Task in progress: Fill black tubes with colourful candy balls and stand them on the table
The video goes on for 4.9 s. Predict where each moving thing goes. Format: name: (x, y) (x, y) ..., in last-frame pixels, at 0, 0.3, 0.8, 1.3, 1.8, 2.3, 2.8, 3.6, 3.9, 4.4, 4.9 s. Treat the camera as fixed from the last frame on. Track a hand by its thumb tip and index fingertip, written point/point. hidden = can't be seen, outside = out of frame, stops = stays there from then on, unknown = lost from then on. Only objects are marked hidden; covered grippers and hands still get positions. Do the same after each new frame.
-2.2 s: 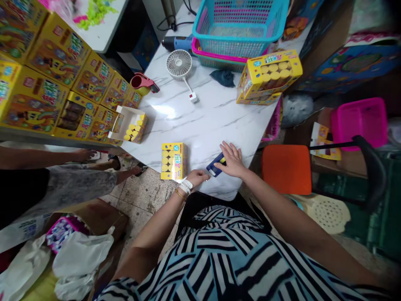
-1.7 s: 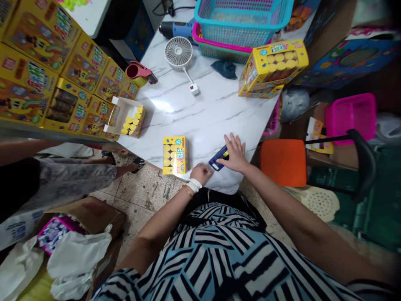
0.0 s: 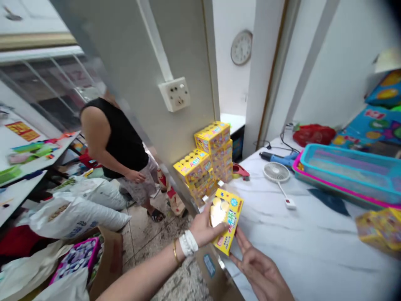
yellow candy box: (226, 219) (195, 160) (196, 157) stops
yellow candy box: (385, 227) (385, 227) (385, 227) (385, 227) outside (287, 252) (271, 256) (255, 258) (255, 260) (251, 259) (244, 242)
yellow candy box: (373, 238) (373, 238) (373, 238) (373, 238) (373, 238) (358, 239) (295, 238) (298, 238) (298, 238) (298, 238) (293, 238)
left hand: (227, 224)/(217, 203) (192, 156)/(188, 151) unknown
right hand: (244, 260)/(246, 270) (190, 181)/(196, 185) (260, 242)/(261, 243) outside outside outside (343, 258)/(342, 262) (278, 267)/(278, 272) (277, 268)/(276, 271) (270, 266)/(270, 266) (293, 250)/(317, 245)

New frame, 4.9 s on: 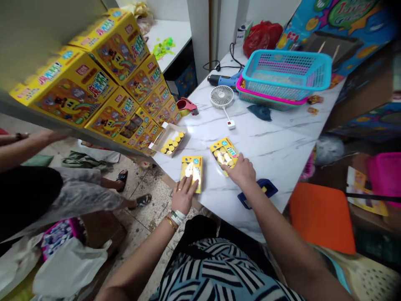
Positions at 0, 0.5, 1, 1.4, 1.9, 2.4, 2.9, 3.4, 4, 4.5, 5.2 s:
left hand: (192, 192)/(198, 181) (232, 182)/(234, 181) (258, 198)/(252, 199) (255, 203)/(248, 204) (249, 209)/(244, 210) (246, 207)/(240, 208) (242, 213)/(237, 210) (235, 170)/(232, 168) (246, 164)/(236, 166) (242, 167)/(234, 167) (232, 163)/(230, 161)
right hand: (224, 164)/(241, 153) (253, 185)/(249, 183) (275, 197)/(280, 181) (270, 194)/(275, 176) (261, 189)/(273, 176) (253, 193)/(279, 175) (239, 204)/(240, 208) (249, 162)/(249, 167) (251, 161)/(250, 166) (245, 162)/(246, 167) (237, 160)/(235, 164)

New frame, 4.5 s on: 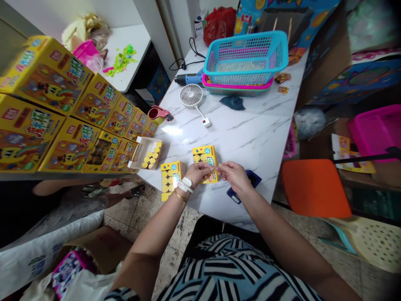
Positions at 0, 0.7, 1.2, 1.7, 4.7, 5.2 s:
yellow candy box: (171, 180) (171, 180) (171, 178) hidden outside outside
yellow candy box: (206, 164) (205, 163) (202, 165) (189, 177) outside outside
left hand: (216, 169)/(212, 170) (211, 164)/(208, 163) (179, 188)/(173, 183) unknown
right hand: (219, 164)/(222, 167) (217, 160)/(216, 164) (210, 169)/(211, 168) (191, 176)/(193, 172) (44, 129)/(67, 105) (146, 155)/(151, 157)

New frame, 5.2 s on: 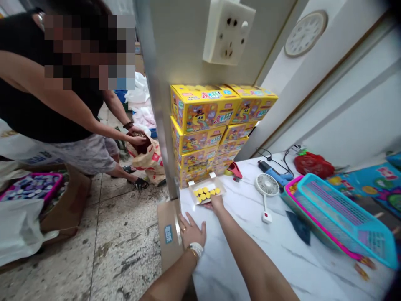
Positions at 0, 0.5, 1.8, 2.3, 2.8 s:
open box of yellow-capped tubes: (207, 191) (250, 209) (220, 206) (214, 202) (214, 197)
left hand: (202, 224)/(187, 215) (200, 226)/(186, 218) (204, 188)/(202, 190) (195, 186)/(194, 187) (204, 182)/(203, 179)
right hand: (211, 193)/(209, 196) (259, 216)/(256, 213) (225, 212)/(223, 212) (217, 204)/(215, 202) (216, 200)/(214, 202)

